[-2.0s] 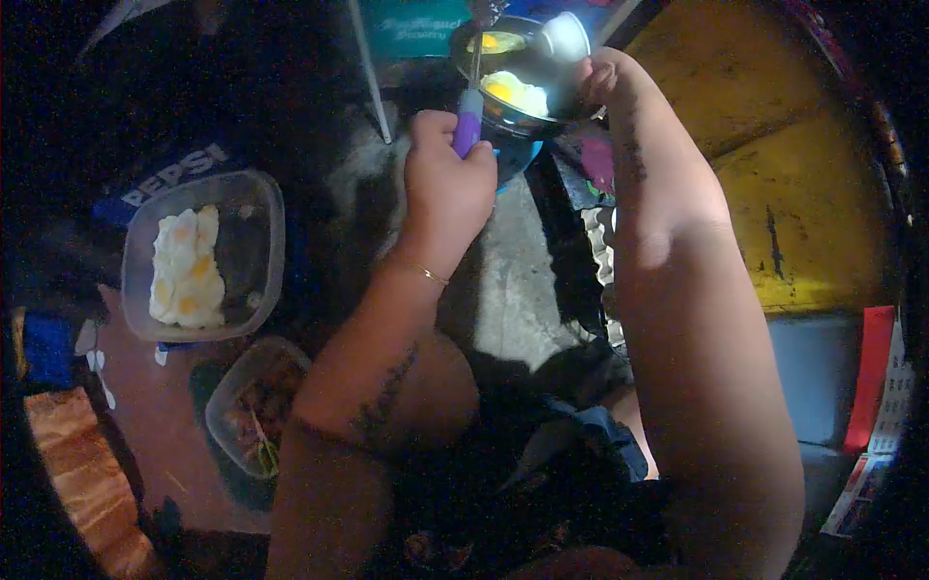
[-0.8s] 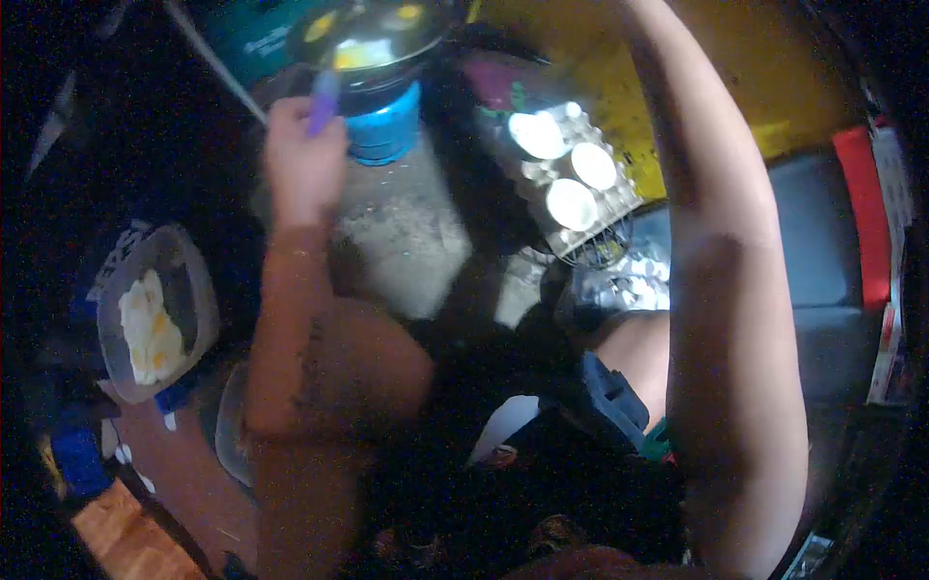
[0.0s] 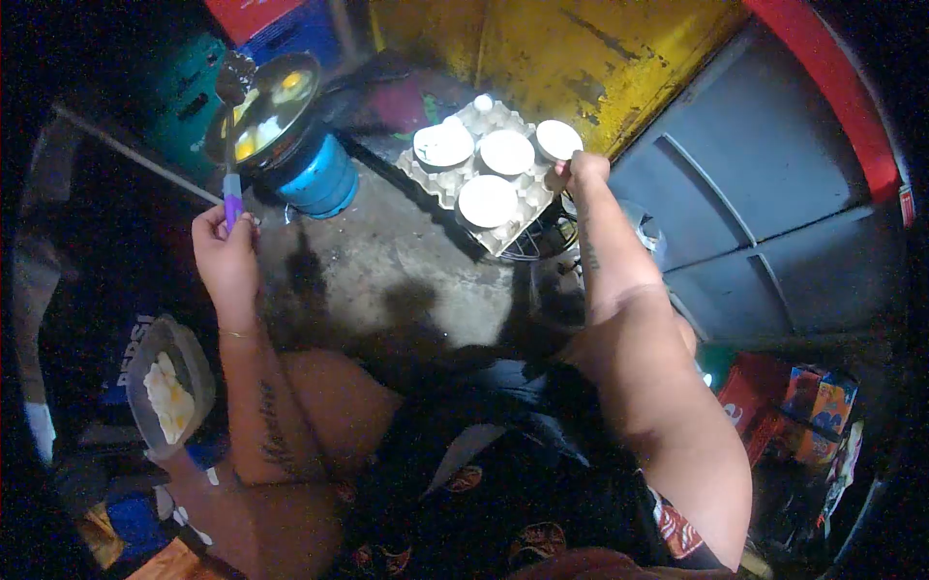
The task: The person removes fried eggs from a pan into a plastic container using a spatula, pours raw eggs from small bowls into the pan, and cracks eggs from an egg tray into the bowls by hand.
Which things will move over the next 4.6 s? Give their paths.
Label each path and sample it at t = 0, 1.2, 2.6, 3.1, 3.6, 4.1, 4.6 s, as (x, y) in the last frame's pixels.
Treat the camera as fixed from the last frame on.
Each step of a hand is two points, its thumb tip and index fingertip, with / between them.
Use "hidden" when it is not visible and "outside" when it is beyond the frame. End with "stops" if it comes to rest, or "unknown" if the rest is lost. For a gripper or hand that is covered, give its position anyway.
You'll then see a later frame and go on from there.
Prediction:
spatula with purple handle: (232, 180) (229, 170) (242, 162) (240, 164) (244, 163) (251, 158) (243, 162)
small white bowl: (507, 152) (507, 152) (518, 169) stops
left hand: (244, 212)/(230, 209) (241, 200)/(228, 196) (255, 193)/(243, 188) (253, 194)/(239, 190) (257, 196)/(245, 190) (261, 193)/(249, 188) (255, 195)/(241, 191)
right hand: (572, 148)/(571, 154) (481, 162)/(490, 128) (529, 203)/(487, 151) (482, 152)/(484, 135) (486, 151)/(480, 132) (500, 74)/(498, 84) (473, 106)/(477, 101)

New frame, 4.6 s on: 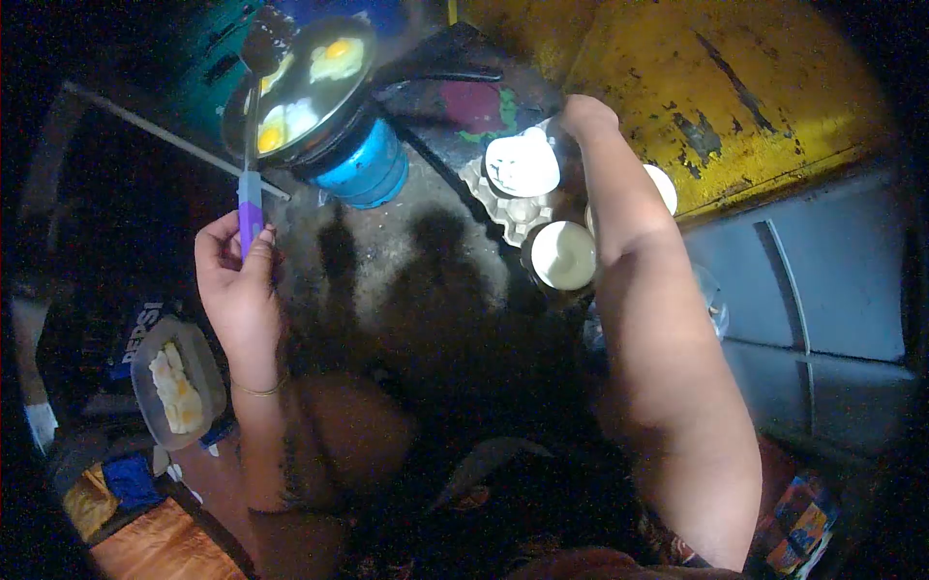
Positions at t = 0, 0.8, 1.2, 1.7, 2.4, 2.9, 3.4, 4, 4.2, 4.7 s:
spatula with purple handle: (250, 177) (250, 175) (239, 173) (225, 176) (174, 428) (191, 435) (192, 443) stops
white egg: hidden hidden (547, 115) (636, 99) (742, 254) (671, 273) (574, 375) (570, 275) (607, 247) (625, 218)
white egg: hidden hidden hidden (628, 151) (720, 313) (662, 345) (591, 428) (659, 372) (668, 312) (641, 275)
white egg: hidden hidden hidden hidden (703, 285) (642, 315) (565, 406) (638, 350) (661, 276) (636, 245)
left hand: (264, 229)/(246, 220) (262, 227)/(244, 217) (250, 224)/(230, 213) (236, 238)/(217, 225) (197, 497)/(195, 484) (182, 484)/(187, 479) (171, 477)/(152, 455) (597, 309)/(592, 256) (623, 270)/(615, 215) (630, 236)/(626, 193)
right hand: (565, 123)/(570, 116) (551, 139)/(528, 129) (558, 130)/(550, 102) (636, 114)/(632, 103) (745, 276)/(723, 256) (686, 305)/(649, 284) (618, 394)/(561, 367) (664, 347)/(632, 321) (682, 262)/(645, 268) (651, 228)/(623, 242)

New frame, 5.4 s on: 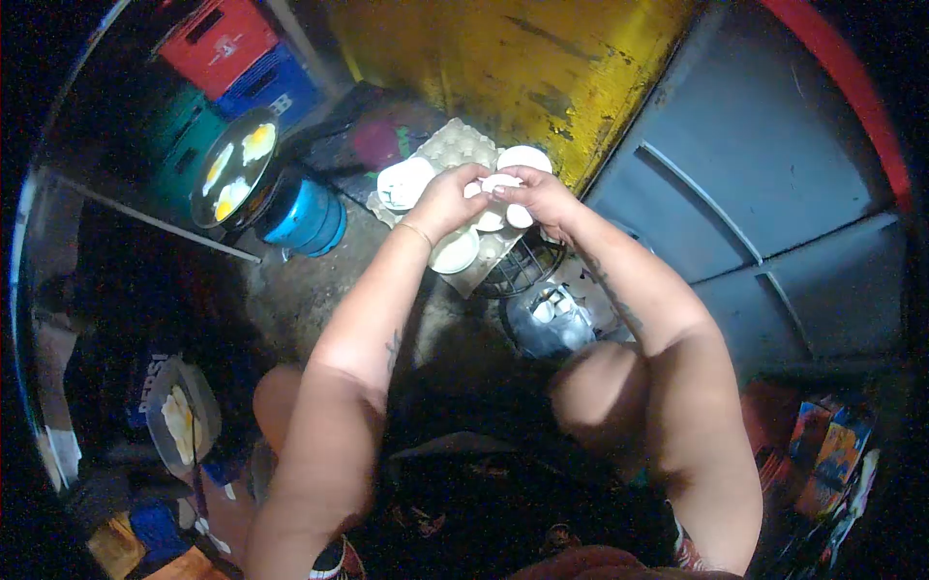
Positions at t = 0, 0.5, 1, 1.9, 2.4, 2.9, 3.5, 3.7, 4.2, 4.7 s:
white egg: (492, 186) (496, 192) (492, 192) (492, 184) (561, 248) hidden hidden hidden hidden hidden
white egg: (518, 215) (516, 222) (514, 229) (583, 254) (621, 270) (604, 289) (533, 235) (518, 231) hidden hidden
white egg: hidden hidden hidden hidden hidden hidden (525, 220) (476, 200) (449, 220) (456, 229)
left hand: (491, 198)/(488, 177) (490, 201)/(493, 179) (490, 203)/(489, 182) (470, 197)/(473, 181) (555, 254)/(553, 231) (553, 296)/(547, 295) (524, 231)/(526, 193) (483, 209)/(475, 185) (451, 233)/(452, 212) (445, 241)/(447, 218)
right hand: (496, 189)/(492, 180) (490, 199)/(488, 187) (492, 201)/(498, 184) (509, 194)/(502, 164) (586, 278)/(578, 259) (573, 282)/(573, 284) (532, 204)/(508, 213) (520, 206)/(502, 214) (458, 230)/(457, 214) (453, 247)/(460, 227)

